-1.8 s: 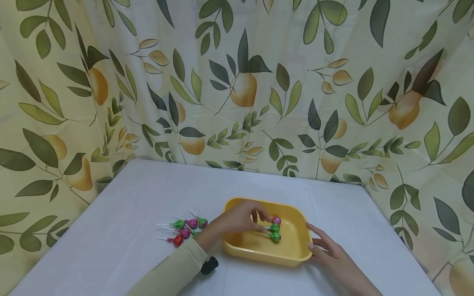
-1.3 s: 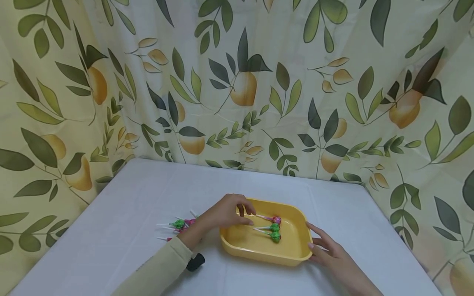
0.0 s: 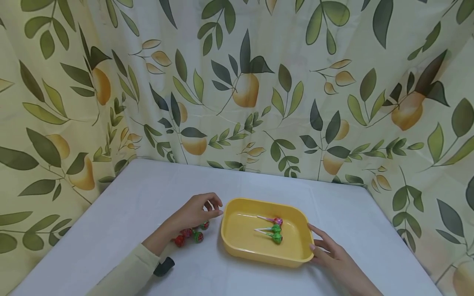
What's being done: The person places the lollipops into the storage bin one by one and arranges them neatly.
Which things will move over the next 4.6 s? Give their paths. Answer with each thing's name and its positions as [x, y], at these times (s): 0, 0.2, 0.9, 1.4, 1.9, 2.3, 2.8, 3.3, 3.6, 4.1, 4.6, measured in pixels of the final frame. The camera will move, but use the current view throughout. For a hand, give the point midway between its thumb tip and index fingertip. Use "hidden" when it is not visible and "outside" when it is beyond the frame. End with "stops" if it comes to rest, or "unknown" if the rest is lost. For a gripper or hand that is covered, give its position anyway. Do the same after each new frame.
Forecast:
pink lollipop: [194, 224] [194, 224] [194, 224] [194, 224] [194, 224] [194, 223] [194, 219] [199, 212] [206, 209] [220, 205] [234, 211]
left hand: [230, 210] [224, 213] [211, 221] [206, 223] [205, 224] [206, 224] [207, 221] [211, 214] [218, 211] [232, 209] [245, 213]

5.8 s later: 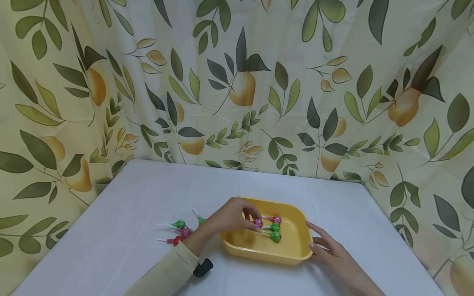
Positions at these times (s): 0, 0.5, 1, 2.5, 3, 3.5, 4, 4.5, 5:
pink lollipop: [257, 223] [268, 231] [278, 237] [275, 244] stops
left hand: [269, 226] [279, 234] [288, 240] [286, 244] [286, 242] [283, 237] [271, 228] [257, 222] [244, 211]

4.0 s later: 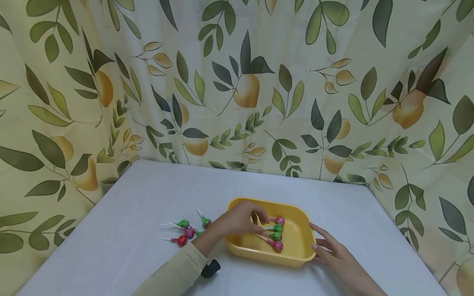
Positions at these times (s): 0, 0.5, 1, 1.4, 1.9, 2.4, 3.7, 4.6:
green and red lollipop: [205, 222] [205, 222] [205, 222] [205, 222] [205, 222] [205, 222] [212, 210] [226, 208]
left hand: [275, 229] [260, 223] [247, 212] [239, 208] [227, 215] [218, 223] [223, 213] [238, 211]

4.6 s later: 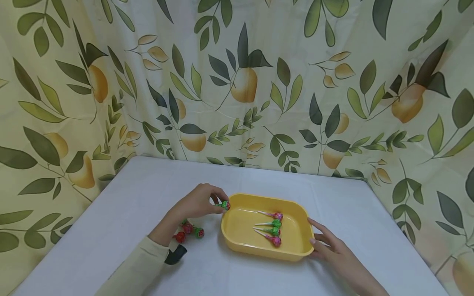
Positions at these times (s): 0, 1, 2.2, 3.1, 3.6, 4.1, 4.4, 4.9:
green and red lollipop: [224, 205] [252, 218] [278, 237] [275, 245] stops
left hand: [236, 207] [262, 221] [288, 242] [288, 244] [286, 240] [277, 232] [270, 226] [257, 223]

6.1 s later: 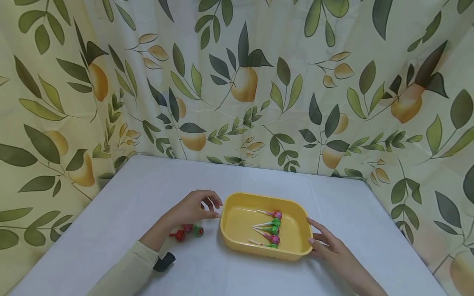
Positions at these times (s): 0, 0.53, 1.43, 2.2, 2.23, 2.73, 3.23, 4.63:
green lollipop: [181, 218] [181, 218] [181, 218] [181, 219] [181, 219] [182, 215] [189, 207] [233, 200]
left hand: [229, 211] [210, 213] [193, 216] [190, 222] [190, 222] [192, 217] [199, 210] [244, 203]

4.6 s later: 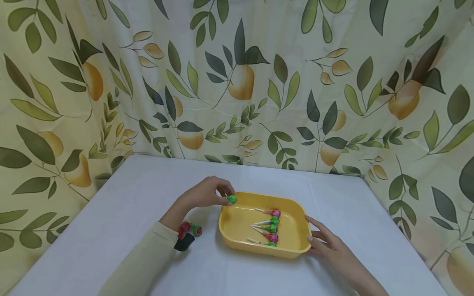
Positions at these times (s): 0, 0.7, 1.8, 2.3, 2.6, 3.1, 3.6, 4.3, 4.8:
green lollipop: [231, 199] [250, 205] [254, 206] [253, 207] [253, 208] stops
left hand: [242, 201] [260, 207] [264, 208] [263, 209] [262, 211] [261, 211] [261, 208] [252, 208] [240, 208]

